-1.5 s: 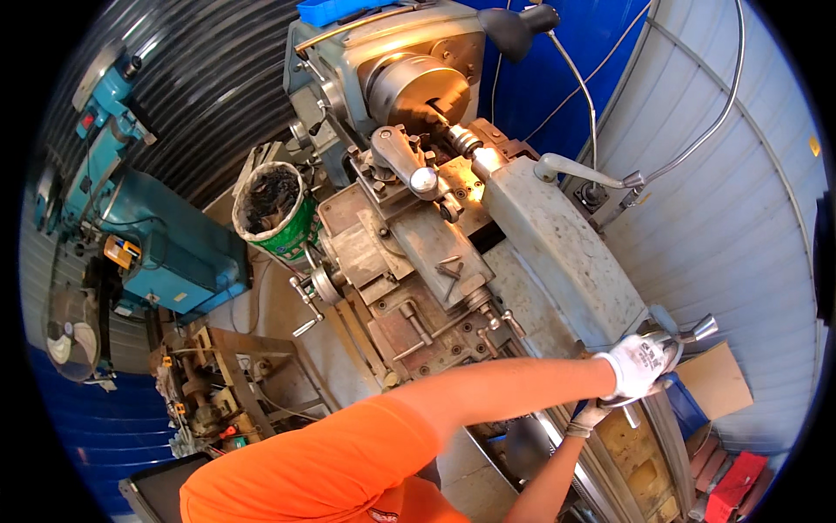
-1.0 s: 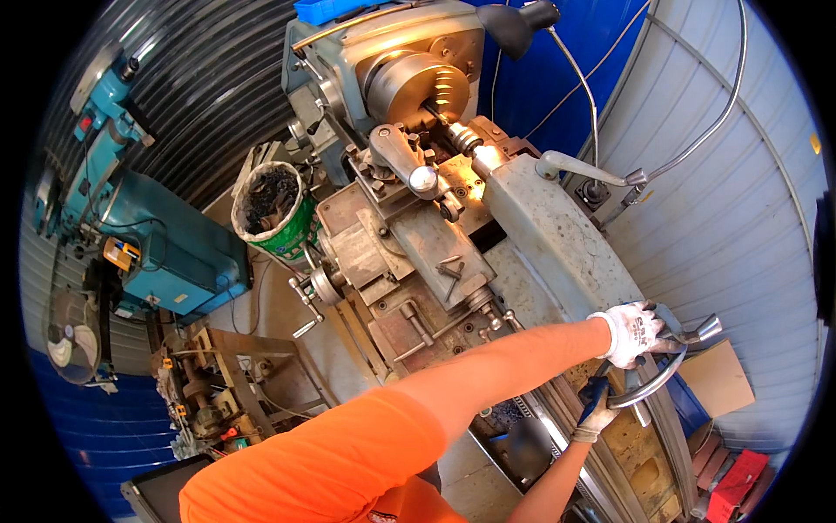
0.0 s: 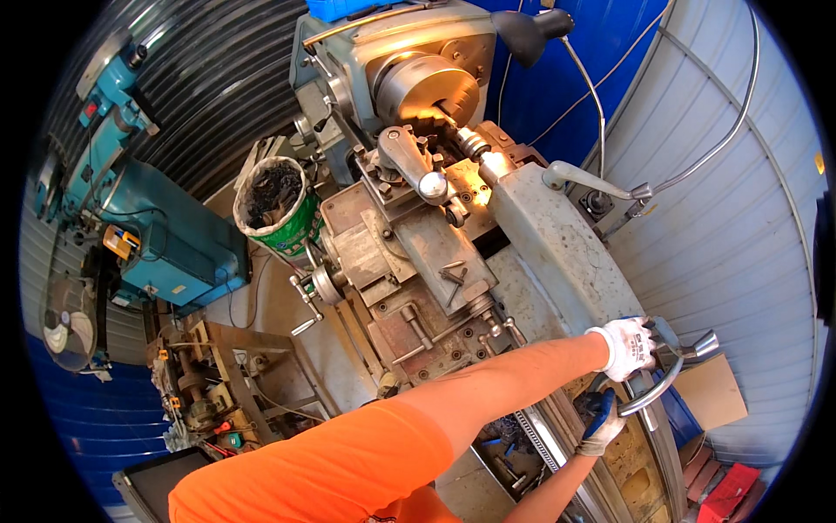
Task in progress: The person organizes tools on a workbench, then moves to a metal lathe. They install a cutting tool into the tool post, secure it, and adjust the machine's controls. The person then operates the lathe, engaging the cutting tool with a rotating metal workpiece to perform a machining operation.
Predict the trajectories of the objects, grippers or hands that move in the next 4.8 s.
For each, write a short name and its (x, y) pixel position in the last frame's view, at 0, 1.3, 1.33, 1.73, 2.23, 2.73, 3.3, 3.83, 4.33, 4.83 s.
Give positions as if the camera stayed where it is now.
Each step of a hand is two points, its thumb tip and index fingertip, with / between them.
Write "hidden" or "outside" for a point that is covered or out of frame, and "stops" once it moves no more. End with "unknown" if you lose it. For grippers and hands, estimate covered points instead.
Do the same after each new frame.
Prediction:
right hand: (615, 392)/(600, 396) (588, 390)/(601, 384) (588, 390)/(600, 384) (590, 392)/(600, 385) (591, 394)/(596, 387) (594, 395)/(593, 391) (597, 396)/(592, 395) (579, 389)/(600, 380) (581, 391)/(593, 381) (583, 395)/(595, 385)

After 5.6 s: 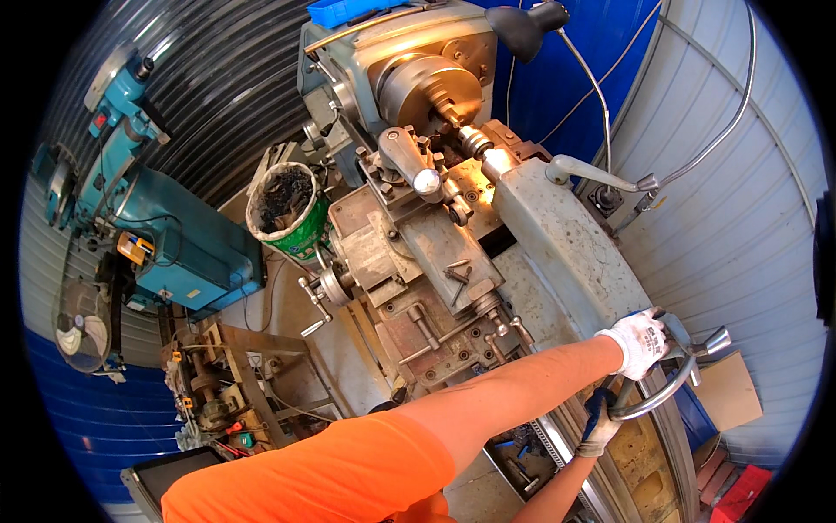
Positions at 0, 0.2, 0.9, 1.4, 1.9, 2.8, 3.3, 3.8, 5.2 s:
right hand: (602, 397)/(603, 392) (603, 397)/(604, 392) (611, 397)/(612, 394) (592, 385)/(613, 377) (593, 386)/(613, 377) (591, 391)/(601, 387) (584, 395)/(604, 382) (590, 389)/(598, 386) (592, 403)/(598, 395)

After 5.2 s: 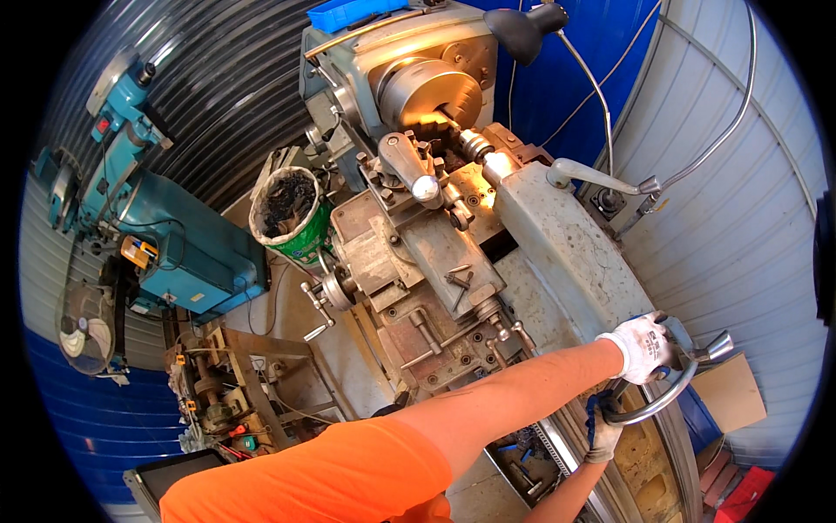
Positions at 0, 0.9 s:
right hand: (594, 406)/(601, 399) (591, 392)/(611, 384)

